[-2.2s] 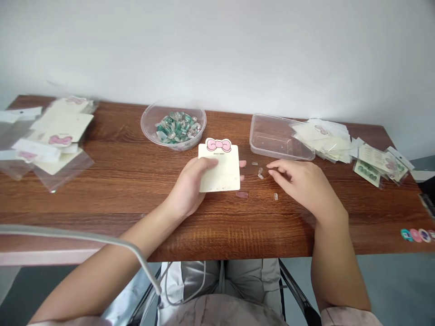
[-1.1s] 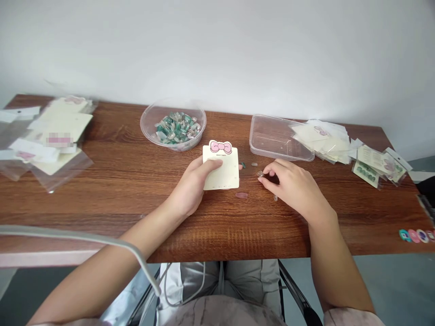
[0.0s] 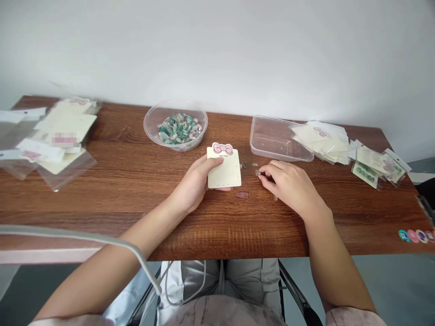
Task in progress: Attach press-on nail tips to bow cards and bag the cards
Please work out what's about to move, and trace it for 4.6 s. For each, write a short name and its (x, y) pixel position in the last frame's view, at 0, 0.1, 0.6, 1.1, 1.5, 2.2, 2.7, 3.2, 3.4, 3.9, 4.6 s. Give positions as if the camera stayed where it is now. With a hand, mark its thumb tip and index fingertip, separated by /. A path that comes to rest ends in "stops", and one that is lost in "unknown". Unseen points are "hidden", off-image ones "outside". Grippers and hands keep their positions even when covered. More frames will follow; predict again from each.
cream card with pink bow: (224, 168) (226, 167) (233, 174) (240, 185) (240, 183) (239, 184) (239, 185) (239, 185) (234, 178) (231, 175) (230, 175)
small beige nail tip: (260, 173) (261, 174) (257, 174) (242, 181) (241, 181) (241, 181) (240, 181) hidden hidden hidden hidden
left hand: (225, 158)/(234, 153) (226, 158)/(233, 154) (243, 179)/(240, 163) (241, 176)/(244, 171) (240, 175)/(244, 171) (240, 175)/(245, 170) (245, 182)/(243, 172) (245, 180)/(242, 169) (243, 174)/(236, 165) (240, 171)/(232, 159) (238, 169)/(230, 159)
right hand: (263, 175)/(262, 177) (264, 175)/(263, 178) (263, 176)/(257, 178) (248, 181)/(246, 185) (248, 181)/(246, 185) (247, 182)/(247, 186) (244, 182)/(245, 186) (265, 176)/(264, 174) (277, 166)/(271, 169) (261, 176)/(258, 176) (269, 171)/(270, 178)

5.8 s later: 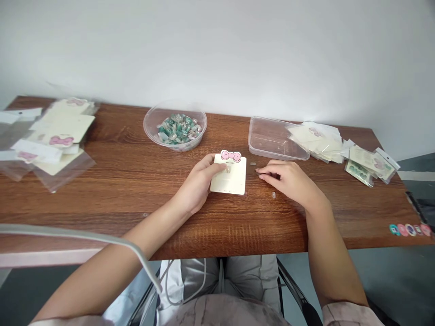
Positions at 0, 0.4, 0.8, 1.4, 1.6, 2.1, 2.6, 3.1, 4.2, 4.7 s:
cream card with pink bow: (229, 174) (229, 174) (229, 173) (229, 172) (229, 173) (234, 175) (237, 179) (238, 179) (231, 176) (223, 167)
small beige nail tip: (258, 173) (258, 175) (258, 175) (256, 173) (255, 173) (252, 178) (242, 179) (241, 179) hidden hidden
left hand: (232, 165)/(228, 160) (232, 165)/(229, 159) (231, 164)/(228, 159) (230, 164)/(227, 158) (230, 163)/(227, 157) (242, 172)/(233, 163) (245, 177)/(238, 165) (244, 177)/(238, 167) (241, 171)/(232, 164) (233, 165)/(223, 153)
right hand: (262, 175)/(255, 175) (259, 177)/(257, 176) (258, 178)/(257, 177) (259, 175)/(257, 175) (258, 174)/(258, 176) (258, 177)/(254, 182) (246, 180)/(246, 184) (245, 180)/(244, 184) (253, 176)/(252, 168) (255, 168)/(252, 166)

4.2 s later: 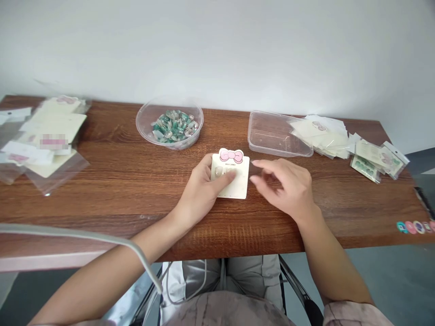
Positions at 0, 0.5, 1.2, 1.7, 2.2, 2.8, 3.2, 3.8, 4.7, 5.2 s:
cream card with pink bow: (230, 176) (221, 166) (220, 165) (220, 165) (220, 166) (221, 166) (223, 167) (232, 175) stops
small beige nail tip: hidden hidden hidden hidden hidden hidden (223, 164) (231, 172) (234, 174) (235, 174)
small beige nail tip: hidden hidden hidden hidden hidden hidden (228, 164) (236, 172) stops
small beige nail tip: hidden (251, 163) (258, 165) (266, 163) (270, 161) (267, 166) (265, 167) (250, 174) (242, 176) (241, 176)
left hand: (240, 170)/(231, 163) (231, 164)/(221, 151) (229, 162)/(221, 151) (229, 160)/(221, 151) (229, 160)/(222, 151) (230, 160)/(223, 153) (227, 159)/(222, 154) (233, 167)/(230, 161) (235, 170)/(234, 165) (236, 170)/(234, 165)
right hand: (253, 175)/(252, 167) (256, 166)/(253, 164) (260, 166)/(263, 173) (269, 164)/(268, 168) (275, 161)/(272, 165) (271, 169)/(270, 167) (268, 169)/(268, 170) (257, 174)/(253, 178) (248, 176)/(249, 181) (248, 175)/(249, 182)

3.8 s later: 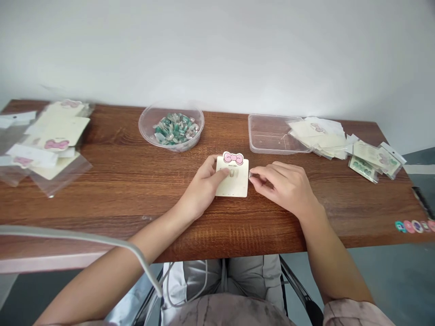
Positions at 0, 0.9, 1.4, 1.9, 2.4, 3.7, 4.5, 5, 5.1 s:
cream card with pink bow: (232, 176) (235, 177) (235, 177) (234, 176) (235, 178) (239, 183) (228, 171) stops
small beige nail tip: (250, 175) (242, 177) (242, 177) (242, 176) (244, 176) hidden hidden hidden hidden
left hand: (233, 168)/(231, 162) (235, 171)/(234, 166) (236, 171)/(234, 166) (237, 170)/(232, 169) (235, 169)/(233, 164) (245, 178)/(248, 169) (226, 158)/(229, 157) stops
right hand: (257, 175)/(253, 179) (248, 176)/(249, 182) (248, 176)/(249, 182) (245, 177)/(246, 181) (248, 176)/(251, 153) (245, 177)/(246, 156) (173, 139)/(170, 132) (181, 140)/(176, 140) (182, 136)/(178, 138)

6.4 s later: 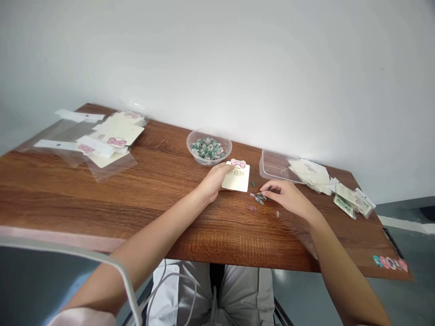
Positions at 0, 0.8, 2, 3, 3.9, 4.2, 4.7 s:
cream card with pink bow: (237, 177) (239, 177) (240, 177) (250, 184) (258, 188) stops
small beige nail tip: (237, 173) (240, 174) (241, 174) (250, 180) hidden hidden hidden
small beige nail tip: (240, 174) (243, 175) (244, 175) (254, 182) hidden hidden hidden
small beige nail tip: (243, 174) (246, 175) (247, 176) (257, 182) hidden hidden hidden
green nail tip: hidden hidden (269, 186) (267, 192) (253, 195) stops
left hand: (239, 166)/(239, 167) (243, 169)/(243, 168) (244, 168)/(242, 169) (247, 179)/(250, 177) (255, 185)/(256, 184) (254, 187)/(258, 187) (256, 188)/(259, 186)
right hand: (263, 192)/(260, 194) (272, 188)/(265, 190) (270, 189)/(267, 186) (267, 195)/(265, 194) (255, 198)/(255, 198) stops

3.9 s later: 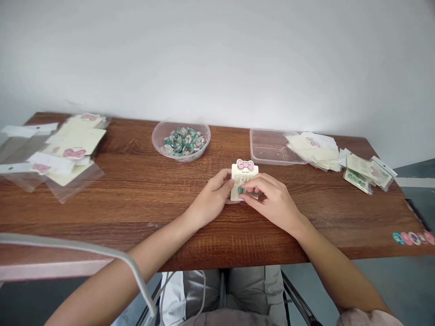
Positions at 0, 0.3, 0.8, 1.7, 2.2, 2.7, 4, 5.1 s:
cream card with pink bow: (245, 181) (245, 183) (246, 184) (246, 184) (247, 183) (229, 165) stops
green nail tip: (241, 190) (239, 192) (239, 192) (239, 194) hidden hidden (220, 174) (220, 174)
left hand: (241, 179)/(244, 176) (240, 181)/(246, 179) (242, 183)/(247, 179) (242, 186)/(247, 181) (249, 195)/(247, 181) (231, 174)/(228, 160) (225, 168)/(227, 160) (226, 169)/(228, 161)
right hand: (244, 193)/(243, 193) (242, 194)/(243, 195) (241, 194)/(243, 196) (240, 196)/(244, 198) (242, 192)/(241, 195) (263, 178)/(259, 179) (258, 187)/(254, 185) (268, 177)/(269, 182)

